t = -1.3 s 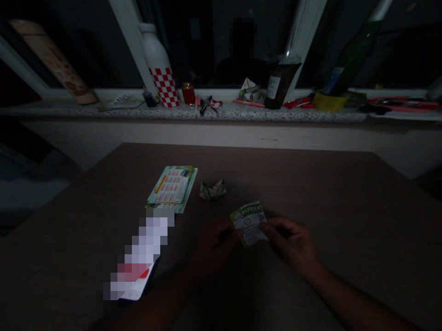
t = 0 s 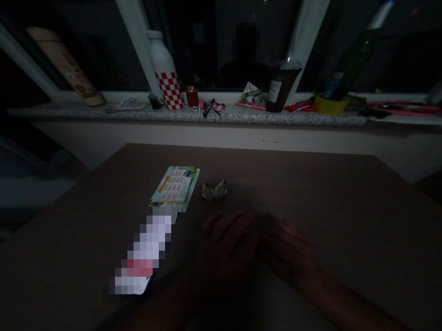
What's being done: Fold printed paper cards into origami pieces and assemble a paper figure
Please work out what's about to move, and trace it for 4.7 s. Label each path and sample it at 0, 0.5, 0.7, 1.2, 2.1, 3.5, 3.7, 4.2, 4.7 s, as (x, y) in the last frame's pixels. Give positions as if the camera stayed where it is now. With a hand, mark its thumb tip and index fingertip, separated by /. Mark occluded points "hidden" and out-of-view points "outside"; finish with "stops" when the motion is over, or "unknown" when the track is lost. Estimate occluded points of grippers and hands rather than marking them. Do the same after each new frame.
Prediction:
green and white printed paper card: (258, 226) (254, 236) (249, 232) (255, 232) (252, 225) (251, 224) (249, 226) (254, 230) (252, 239)
left hand: (249, 244)/(259, 237) (250, 240)/(250, 242) (235, 227)/(239, 229) (243, 238)/(248, 241) (234, 227)/(236, 227) (245, 244)/(253, 239) (248, 246)/(258, 240) (249, 249)/(256, 233) (241, 229)/(243, 222)
right hand: (260, 243)/(255, 240) (262, 250)/(256, 246) (263, 247)/(258, 245) (265, 236)/(262, 237) (274, 217)/(269, 216) (266, 221)/(265, 209) (259, 236)/(254, 221) (261, 237)/(262, 238) (261, 237)/(255, 223)

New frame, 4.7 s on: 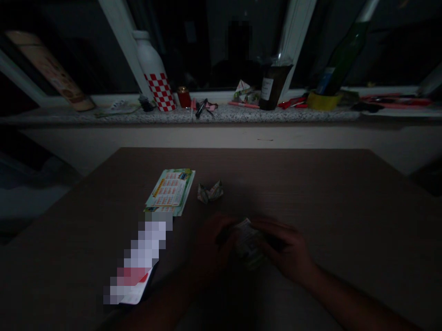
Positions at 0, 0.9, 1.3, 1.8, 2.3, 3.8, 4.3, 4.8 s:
green and white printed paper card: (248, 242) (246, 238) (243, 233) (249, 233) (250, 235) (248, 238) (244, 263) (239, 250)
left hand: (236, 232)/(239, 225) (239, 238)/(238, 243) (227, 226)/(225, 229) (235, 233)/(239, 228) (243, 251)/(248, 257) (238, 229)/(242, 228) (237, 228)/(241, 229) (238, 229)/(238, 235)
right hand: (257, 239)/(250, 226) (256, 249)/(251, 247) (258, 246)/(254, 246) (264, 238)/(261, 239) (267, 224)/(264, 226) (253, 246)/(258, 247) (260, 254)/(249, 248) (251, 247)/(251, 253)

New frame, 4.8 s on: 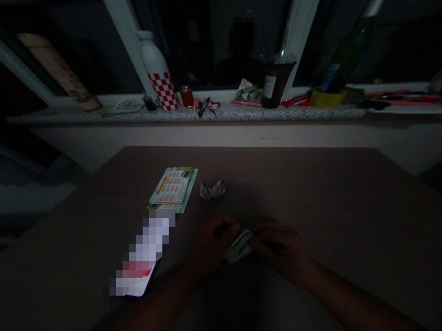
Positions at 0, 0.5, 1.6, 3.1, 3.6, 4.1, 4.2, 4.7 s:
green and white printed paper card: (240, 246) (243, 243) (243, 241) (243, 239) (242, 239) (242, 237) stops
right hand: (252, 243)/(252, 249) (256, 236)/(257, 228) (255, 235)/(255, 236) (258, 236)/(255, 237) (253, 237)/(252, 240) (251, 240)/(249, 243) stops

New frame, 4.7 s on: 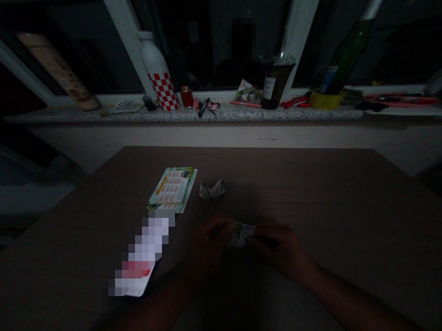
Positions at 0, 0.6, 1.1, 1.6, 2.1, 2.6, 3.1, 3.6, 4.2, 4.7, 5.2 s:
green and white printed paper card: (241, 234) (239, 232) (242, 231) (250, 227) (251, 233) (252, 237) (250, 239) (254, 237) (256, 245) (246, 230) (255, 248)
left hand: (234, 225)/(237, 228) (232, 224)/(235, 226) (230, 223)/(233, 225) (236, 232)/(242, 231) (238, 237)/(245, 234) (247, 251)/(253, 254) (236, 242)/(245, 241) (243, 249)/(247, 231) (249, 253)/(257, 252) (229, 237)/(235, 234) (247, 255)/(255, 256)
right hand: (250, 240)/(247, 244) (250, 242)/(245, 242) (254, 240)/(252, 243) (265, 231)/(262, 227) (265, 239)/(261, 239) (256, 252)/(253, 256) (262, 248)/(258, 253) (266, 246)/(264, 249) (262, 250)/(262, 252) (265, 232)/(265, 234) (264, 248)/(262, 250)

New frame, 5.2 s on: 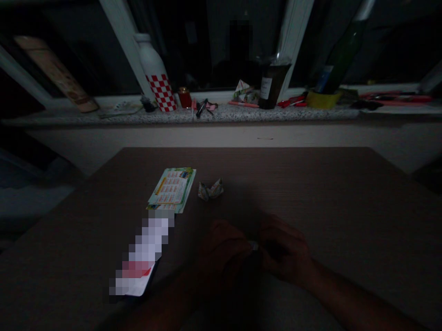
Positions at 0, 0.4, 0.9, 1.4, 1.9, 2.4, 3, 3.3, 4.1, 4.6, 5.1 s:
green and white printed paper card: (253, 246) (248, 241) (242, 232) (245, 233) (249, 236) (252, 242) (247, 227) (250, 225) hidden hidden (247, 238)
left hand: (245, 252)/(253, 253) (237, 244)/(242, 243) (229, 225)/(231, 225) (234, 230)/(236, 228) (243, 240)/(245, 238) (246, 248)/(254, 247) (232, 237)/(238, 234) (243, 244)/(250, 235) (243, 241)/(251, 234) (245, 242)/(246, 244) (231, 228)/(233, 230)
right hand: (262, 246)/(260, 248) (263, 245)/(260, 248) (261, 236)/(260, 236) (259, 235)/(258, 238) (258, 238)/(256, 237) (256, 241)/(259, 246) (261, 229)/(263, 240) (252, 245)/(244, 241) (252, 241)/(250, 246) (252, 247)/(247, 250) (259, 244)/(253, 246)

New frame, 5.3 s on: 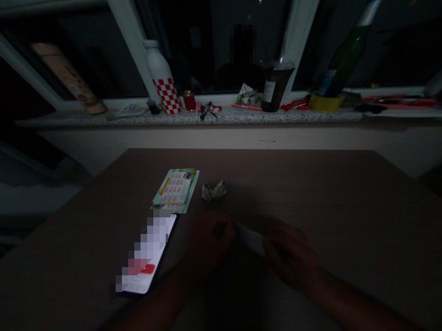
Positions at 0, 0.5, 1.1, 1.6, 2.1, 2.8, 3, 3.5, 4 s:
green and white printed paper card: (251, 239) (259, 242) (258, 245) (249, 237) (252, 231) (245, 229) (246, 230) (246, 225) (245, 225)
left hand: (227, 223)/(229, 223) (257, 257)/(259, 228) (257, 268)/(254, 228) (242, 239)/(239, 217) (249, 250)/(257, 244) (230, 240)/(248, 235) (233, 240)/(248, 237) (238, 236)/(244, 235) (236, 229)/(236, 233)
right hand: (266, 242)/(263, 248) (269, 234)/(269, 243) (275, 240)/(265, 242) (261, 229)/(260, 233) (258, 226)/(262, 234) (255, 234)/(248, 230) stops

